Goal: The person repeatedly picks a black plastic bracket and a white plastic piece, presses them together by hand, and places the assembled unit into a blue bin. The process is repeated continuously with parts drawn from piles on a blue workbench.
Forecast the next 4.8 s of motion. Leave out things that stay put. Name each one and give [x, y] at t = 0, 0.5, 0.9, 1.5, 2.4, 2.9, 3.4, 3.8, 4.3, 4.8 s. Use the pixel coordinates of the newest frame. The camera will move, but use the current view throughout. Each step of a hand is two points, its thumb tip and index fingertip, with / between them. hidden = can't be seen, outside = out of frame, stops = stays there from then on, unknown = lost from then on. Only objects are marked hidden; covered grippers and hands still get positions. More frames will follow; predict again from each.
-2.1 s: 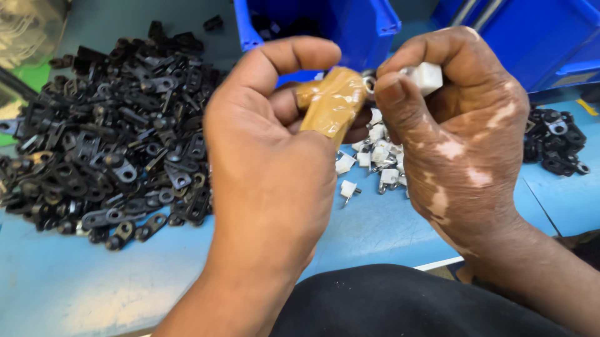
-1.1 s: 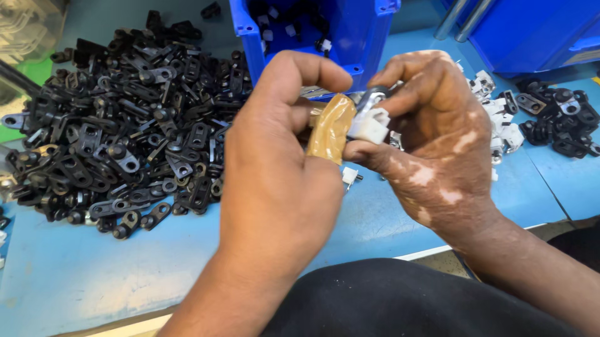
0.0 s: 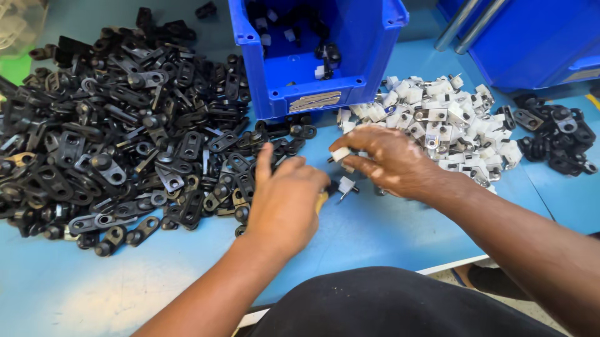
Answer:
white plastic connector: [341, 154] [342, 143] [339, 140] [342, 121] [363, 120] [402, 105] [350, 146] [373, 146] [360, 108] [333, 101]
black plastic bracket: hidden [321, 162] [327, 164] [353, 161] [350, 134] [348, 117] [329, 130] [359, 131] [316, 97] [294, 80]
white plastic connector: hidden hidden hidden hidden hidden hidden hidden hidden [344, 162] [354, 149]
left hand: [325, 193]/[323, 183] [307, 150]/[315, 149] [307, 152]/[313, 127] [314, 171]/[314, 127] [319, 152]/[310, 114] [323, 110]/[310, 85] [321, 89]/[306, 55] [330, 130]/[333, 65] [321, 207]/[313, 192] [305, 173]/[306, 159]
right hand: [348, 162]/[338, 147] [342, 161]/[338, 133] [344, 155]/[346, 130] [347, 135]/[337, 102] [352, 151]/[382, 96] [377, 131]/[390, 95] [341, 165]/[355, 115] [344, 188]/[394, 123] [367, 164]/[375, 112] [350, 164]/[353, 145]

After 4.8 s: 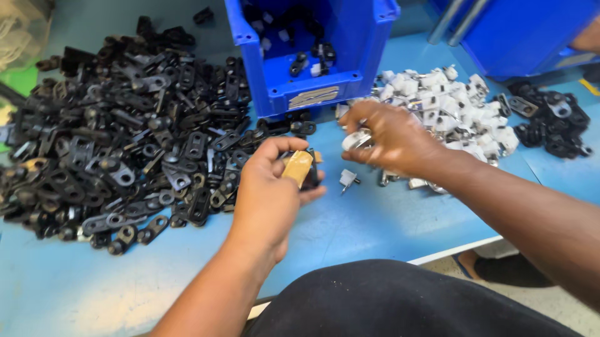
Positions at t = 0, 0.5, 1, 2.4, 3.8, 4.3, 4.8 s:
white plastic connector: [335, 88] [299, 77] stops
white plastic connector: [356, 141] [344, 127] [344, 105] [391, 90] [347, 189] [318, 132] [282, 60]
black plastic bracket: [310, 173] [318, 143] [353, 142] [350, 104] [333, 189] [307, 130] [276, 60]
white plastic connector: [348, 178] [348, 178] [348, 178] [348, 178] hidden [335, 175] [342, 122]
black plastic bracket: hidden hidden hidden hidden hidden [298, 157] [321, 143]
left hand: [308, 163]/[309, 149] [292, 141]/[320, 141] [311, 151]/[313, 121] [322, 124]/[310, 85] [320, 207]/[313, 177] [315, 163]/[303, 150] [295, 151]/[315, 138]
right hand: [353, 156]/[355, 138] [351, 145]/[344, 116] [350, 125]/[345, 102] [362, 113]/[371, 89] [341, 186]/[338, 161] [326, 190]/[336, 156] [347, 138]/[344, 109]

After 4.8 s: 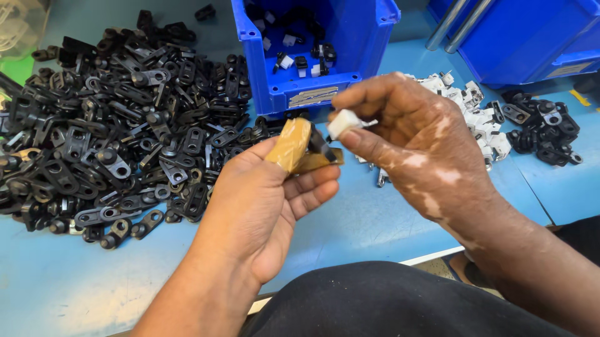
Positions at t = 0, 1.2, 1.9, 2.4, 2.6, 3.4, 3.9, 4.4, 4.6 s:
white plastic connector: [343, 124] [355, 109] [411, 71] [381, 98] [380, 93] [357, 121] [363, 116] [355, 150] [314, 48]
black plastic bracket: [321, 144] [338, 146] [364, 88] [358, 91] [341, 78] [342, 114] [348, 104] [348, 151] [319, 45]
left hand: [295, 152]/[315, 140] [330, 101]/[334, 87] [356, 77]/[339, 32] [348, 88]/[332, 47] [331, 89]/[318, 50] [350, 63]/[344, 23] [324, 72]/[328, 57] [296, 181]/[298, 165] [315, 166]/[310, 158]
right hand: [347, 139]/[344, 111] [356, 141]/[376, 99] [398, 101]/[402, 67] [357, 108]/[368, 67] [359, 113]/[374, 74] [342, 142]/[381, 86] [356, 145]/[381, 104] [355, 183]/[359, 155] [359, 128]/[364, 96]

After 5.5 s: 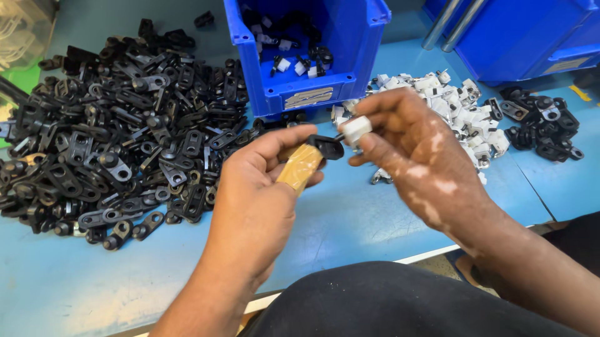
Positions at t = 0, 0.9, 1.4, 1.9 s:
white plastic connector: [356, 130] [322, 90] [333, 103] [360, 98]
black plastic bracket: [326, 147] [327, 126] [320, 126] [332, 135]
left hand: [309, 159]/[317, 131] [309, 125]/[300, 75] [320, 117]/[322, 58] [320, 108]/[327, 84]
right hand: [360, 142]/[362, 123] [323, 109]/[321, 79] [336, 132]/[344, 80] [350, 129]/[382, 79]

